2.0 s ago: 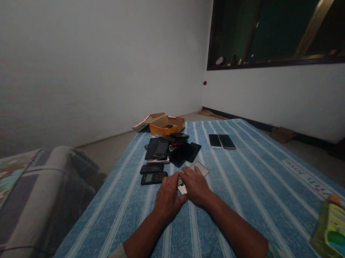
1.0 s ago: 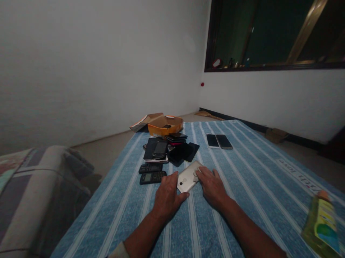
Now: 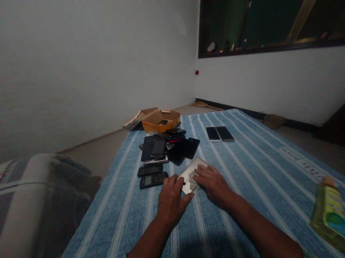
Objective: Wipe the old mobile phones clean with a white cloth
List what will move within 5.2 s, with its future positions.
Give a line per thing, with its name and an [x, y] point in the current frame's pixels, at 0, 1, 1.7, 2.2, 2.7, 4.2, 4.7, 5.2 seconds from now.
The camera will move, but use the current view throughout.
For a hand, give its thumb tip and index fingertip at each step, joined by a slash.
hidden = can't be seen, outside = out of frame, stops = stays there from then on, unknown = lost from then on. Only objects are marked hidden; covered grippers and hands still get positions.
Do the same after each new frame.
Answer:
silver-white smartphone: [193, 175] [197, 172] [198, 172] [197, 172] [197, 170] [199, 170] [197, 172] [195, 173]
small white cloth: [193, 180] [193, 182] [189, 182] [198, 177] [192, 179] [190, 179] [201, 170] [193, 179]
left hand: [188, 194]/[185, 180] [193, 189]/[188, 179] [199, 190]/[189, 178] [198, 187]/[189, 179] [196, 185]/[189, 179] [193, 185]/[189, 178] [196, 188]/[188, 178] [194, 195]/[186, 174]
right hand: [200, 182]/[191, 179] [198, 185]/[196, 185] [194, 188]/[193, 187] [203, 178]/[201, 179] [196, 183]/[197, 183] [192, 186]/[194, 186] [204, 175]/[204, 172] [195, 187]/[194, 183]

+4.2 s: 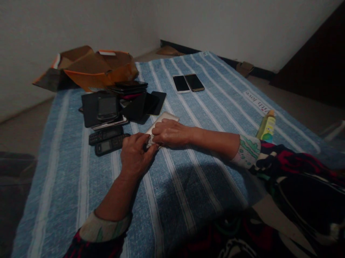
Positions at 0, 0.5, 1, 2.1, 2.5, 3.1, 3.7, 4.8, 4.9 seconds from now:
silver-white smartphone: [161, 128] [159, 130] [157, 132] [156, 133] [159, 130] [154, 136] [154, 136] [157, 132] [157, 132]
small white cloth: [153, 138] [164, 128] [156, 138] [154, 133] [147, 144] [150, 131] [151, 128] [164, 113] [163, 113]
left hand: [156, 143]/[152, 138] [159, 145]/[150, 138] [160, 151]/[147, 135] [155, 148]/[147, 136] [152, 148]/[145, 134] [153, 149]/[147, 138] [151, 150]/[143, 135] [151, 147]/[147, 129] [151, 147]/[147, 130]
right hand: [155, 144]/[159, 143] [169, 132]/[169, 129] [159, 144]/[158, 141] [161, 134]/[158, 137] [150, 146]/[150, 147] [154, 133]/[153, 135] [154, 131]/[152, 132] [170, 116]/[160, 112] [170, 116]/[161, 112]

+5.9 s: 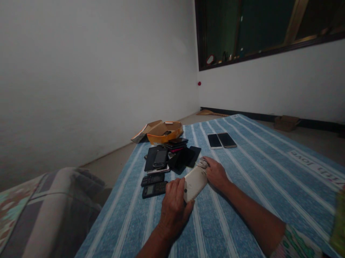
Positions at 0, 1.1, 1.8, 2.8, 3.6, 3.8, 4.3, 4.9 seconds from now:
small white cloth: [202, 163] [202, 165] [190, 174] [191, 175] [190, 182] [196, 171] [199, 167] [207, 165]
right hand: [209, 167]/[202, 158] [208, 169]/[202, 159] [194, 174]/[187, 167] [195, 172]/[193, 176] [190, 176]/[190, 179] [200, 169]/[196, 171] [205, 168]/[197, 163] [205, 165]/[203, 161]

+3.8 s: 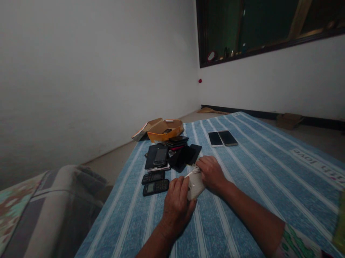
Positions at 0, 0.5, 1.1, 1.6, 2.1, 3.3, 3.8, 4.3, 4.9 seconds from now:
small white cloth: [196, 169] [199, 165] [207, 163] [208, 164] [207, 165] [186, 184] [185, 185] [195, 175] [187, 185]
left hand: [192, 196]/[191, 179] [192, 196]/[191, 180] [189, 194]/[190, 178] [187, 192]/[188, 177] [187, 191]/[183, 179] [189, 192]/[187, 188] [187, 192]/[188, 189] [188, 193]/[186, 186] [189, 193]/[189, 190]
right hand: [201, 167]/[196, 169] [206, 166]/[198, 162] [205, 163]/[203, 159] [206, 164]/[205, 162] [209, 164]/[205, 162] [192, 186]/[187, 185] [186, 183]/[186, 186] [199, 176]/[196, 178] [192, 183]/[189, 184]

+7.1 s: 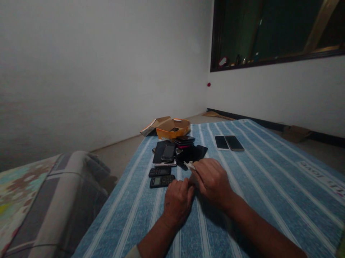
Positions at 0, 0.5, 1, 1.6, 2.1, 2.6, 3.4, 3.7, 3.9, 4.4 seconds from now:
silver-white smartphone: [194, 181] [192, 179] [194, 178] [193, 178] [191, 178] [189, 175] [187, 173] [186, 176] [187, 180] [187, 181]
small white cloth: [190, 166] [189, 165] [194, 162] [202, 164] [201, 166] [198, 176] [197, 183] [198, 180] [198, 183] [194, 184]
left hand: [191, 185]/[189, 182] [190, 184]/[190, 188] [190, 183]/[187, 192] [188, 183]/[185, 192] [187, 183]/[184, 193] [186, 182]/[184, 191] [187, 183]/[185, 189] [188, 182]/[186, 182] [185, 180]/[175, 169] [185, 177]/[182, 178]
right hand: [195, 169]/[194, 176] [194, 168]/[190, 175] [198, 164]/[195, 170] [202, 158]/[199, 165] [203, 163]/[201, 172] [198, 171]/[198, 179] [197, 179]/[201, 187] [200, 178]/[203, 184] [202, 181]/[203, 184] [200, 185]/[199, 187]

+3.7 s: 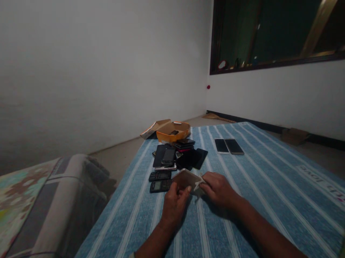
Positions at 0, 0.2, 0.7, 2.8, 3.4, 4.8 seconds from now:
silver-white smartphone: [187, 181] [188, 185] [188, 186] [194, 185] stops
small white cloth: [198, 185] [199, 188] [195, 189] [211, 191] [214, 190] [215, 193]
left hand: [189, 187]/[187, 187] [185, 185]/[176, 173] [185, 182]/[182, 182] [188, 176]/[184, 185] [187, 177]/[185, 186] [185, 178]/[187, 185]
right hand: [201, 183]/[203, 189] [203, 186]/[203, 188] [200, 190]/[200, 192] [217, 192]/[208, 185] [216, 189]/[208, 183] [219, 190]/[212, 191]

